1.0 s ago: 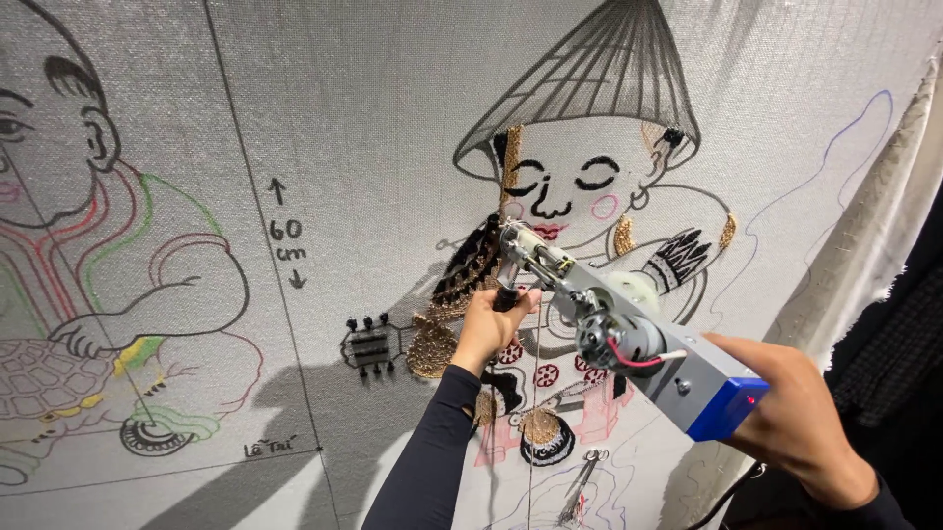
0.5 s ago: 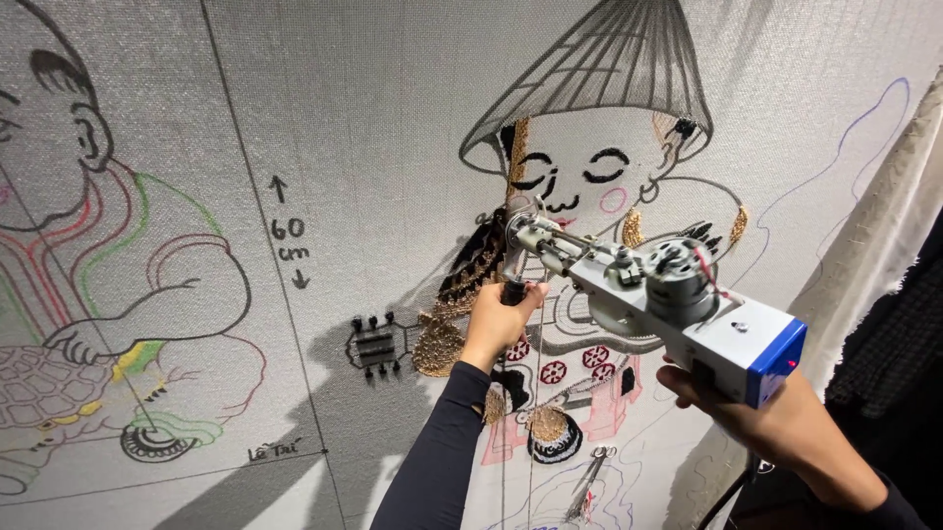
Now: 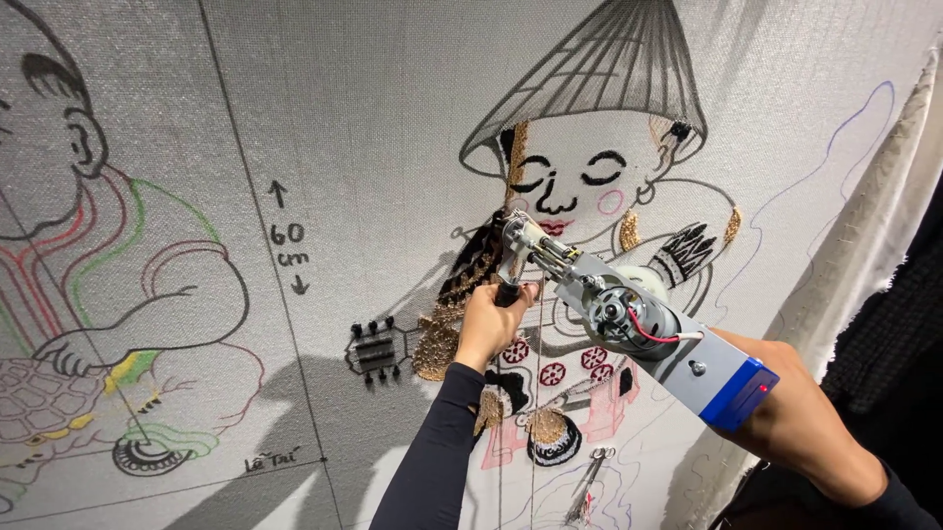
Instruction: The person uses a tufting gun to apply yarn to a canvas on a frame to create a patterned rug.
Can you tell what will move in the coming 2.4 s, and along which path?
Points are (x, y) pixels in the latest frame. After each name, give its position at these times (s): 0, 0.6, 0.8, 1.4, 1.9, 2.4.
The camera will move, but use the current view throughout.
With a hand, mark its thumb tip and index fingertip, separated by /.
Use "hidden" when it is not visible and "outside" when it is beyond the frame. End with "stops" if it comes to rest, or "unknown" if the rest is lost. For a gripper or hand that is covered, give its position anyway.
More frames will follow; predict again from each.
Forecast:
right hand: (691, 399)/(683, 354) (682, 393)/(687, 362) (684, 395)/(694, 370) (683, 396)/(690, 367) (684, 398)/(691, 368) (681, 401)/(684, 378)

